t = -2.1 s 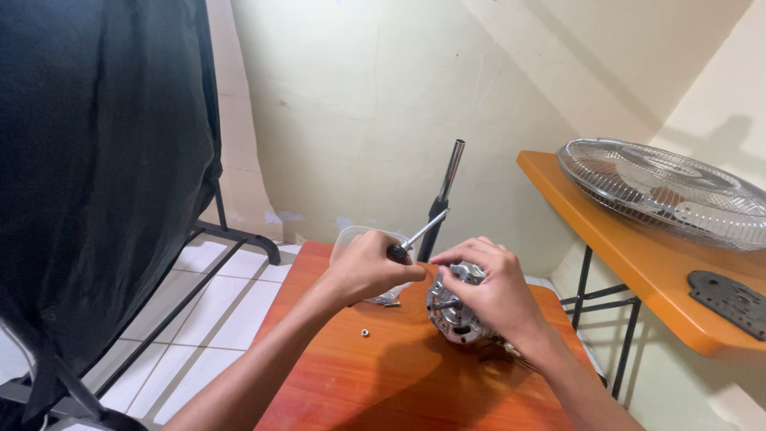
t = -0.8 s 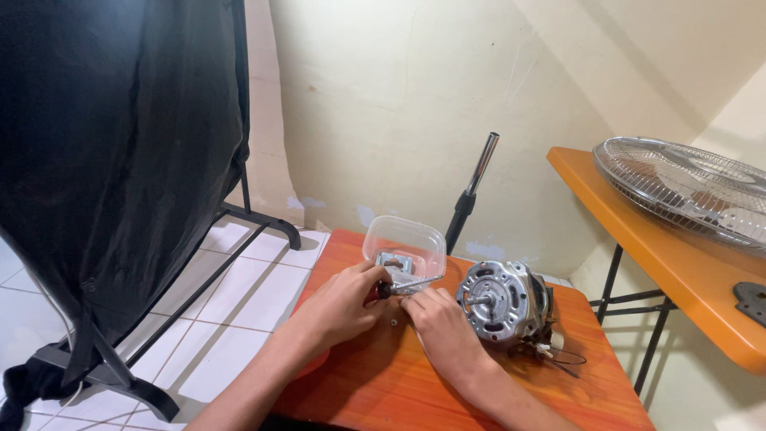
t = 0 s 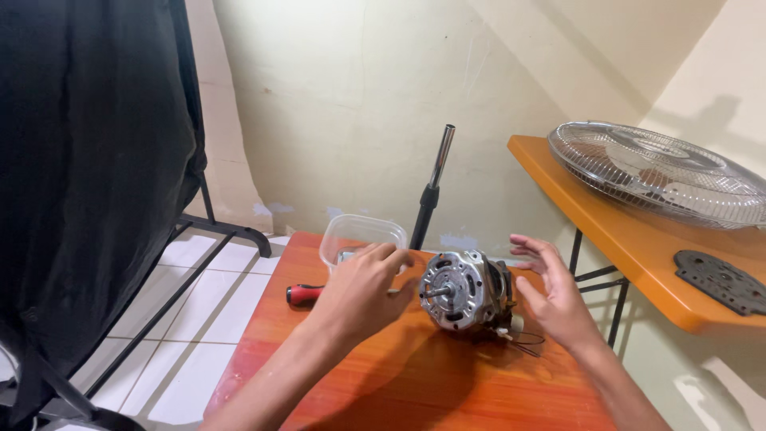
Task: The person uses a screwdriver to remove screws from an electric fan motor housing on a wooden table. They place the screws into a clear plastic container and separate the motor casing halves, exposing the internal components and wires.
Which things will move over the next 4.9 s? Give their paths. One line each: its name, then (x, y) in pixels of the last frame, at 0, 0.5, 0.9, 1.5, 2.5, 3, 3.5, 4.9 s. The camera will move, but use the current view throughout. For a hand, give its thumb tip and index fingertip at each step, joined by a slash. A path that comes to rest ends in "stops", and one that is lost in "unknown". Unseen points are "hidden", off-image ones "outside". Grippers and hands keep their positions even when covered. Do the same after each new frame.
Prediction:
metal fan motor with wires: (467, 292) (476, 288) (480, 288) (478, 281) (473, 279) (472, 279) (468, 277) (470, 284)
left hand: (415, 284)/(406, 267) (477, 324)/(463, 247) (468, 331)/(463, 247) (475, 318)/(462, 242) (487, 302)/(452, 232) (487, 291)/(466, 255) (484, 260)/(464, 234) (484, 285)/(477, 244)
right hand: (517, 277)/(513, 239) (496, 287)/(483, 259) (493, 317)/(502, 285) (489, 314)/(502, 300) (488, 300)/(482, 260) (488, 298)/(482, 258) (494, 289)/(496, 272) (505, 294)/(510, 282)

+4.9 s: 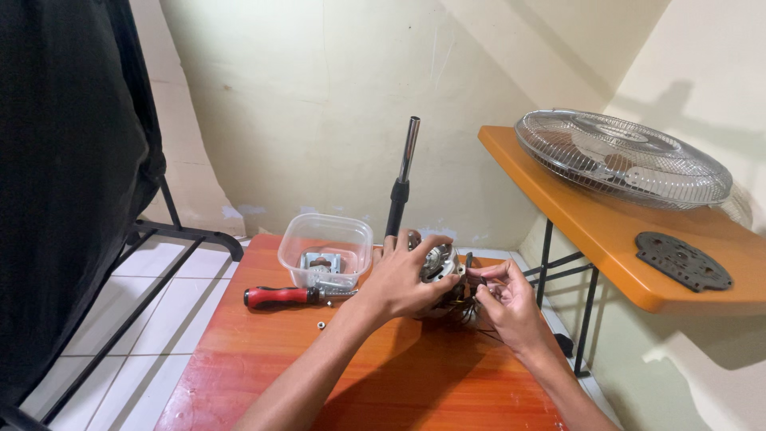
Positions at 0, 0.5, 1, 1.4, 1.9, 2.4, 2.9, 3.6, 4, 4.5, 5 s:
red-handled screwdriver: (300, 296) (300, 296) (300, 296) (300, 296) (300, 296) (323, 297) (327, 299) (313, 274) stops
metal fan motor with wires: (444, 279) (446, 279) (445, 282) (443, 279) (425, 284) stops
long metal screw: hidden hidden hidden hidden hidden hidden (345, 304) (364, 293) (365, 298) stops
left hand: (455, 280)/(448, 239) (457, 282)/(444, 240) (450, 275)/(442, 239) (450, 280)/(443, 239) (416, 269)/(425, 257) (317, 304)/(324, 291) (331, 311)/(327, 295) (317, 291)/(319, 264) (315, 292)/(317, 264) (315, 295)/(317, 268) (316, 297)/(318, 271)
right hand: (479, 287)/(484, 275) (475, 288)/(480, 277) (474, 298)/(466, 279) (476, 325)/(471, 308) (451, 269)/(444, 251) (354, 321)/(343, 301) (358, 317)/(353, 309) (379, 310)/(370, 288) (384, 313)/(370, 286) (373, 307)/(373, 304) (382, 302)/(379, 303)

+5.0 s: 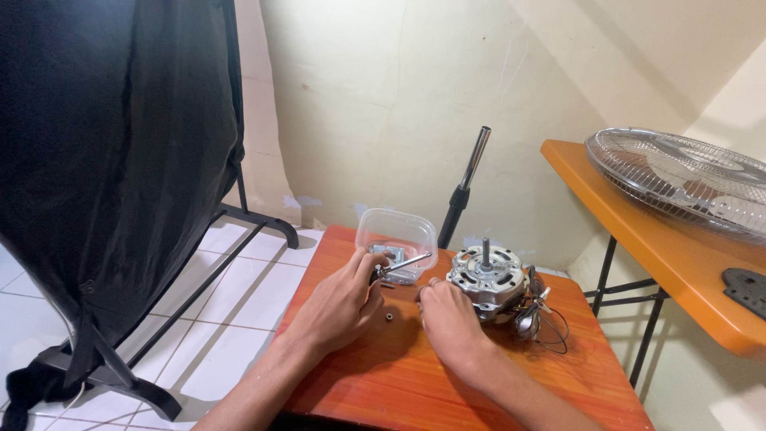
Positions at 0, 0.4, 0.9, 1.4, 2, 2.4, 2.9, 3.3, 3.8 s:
red-handled screwdriver: (379, 271) (379, 270) (426, 258) (512, 250) (520, 253) (521, 255) (523, 260) (522, 261) (527, 293)
metal fan motor with wires: (490, 284) (490, 284) (490, 284) (490, 284) (502, 299) (499, 299) (497, 300) (497, 300) (476, 281)
long metal screw: (418, 302) (414, 313) (452, 289) hidden hidden hidden hidden hidden hidden
left hand: (378, 288)/(382, 263) (378, 289)/(382, 264) (447, 274)/(438, 260) (527, 260)/(518, 254) (517, 268)/(512, 257) (507, 264)/(502, 257) (508, 267)/(503, 257) (514, 273)/(506, 258) (543, 304)/(521, 289)
right hand: (433, 302)/(429, 302) (423, 317)/(417, 306) (462, 301)/(454, 289) (540, 268)/(542, 252) (536, 305)/(519, 284) (538, 320)/(526, 317) (535, 315)/(525, 313) (534, 295)/(526, 278) (546, 283)/(550, 269)

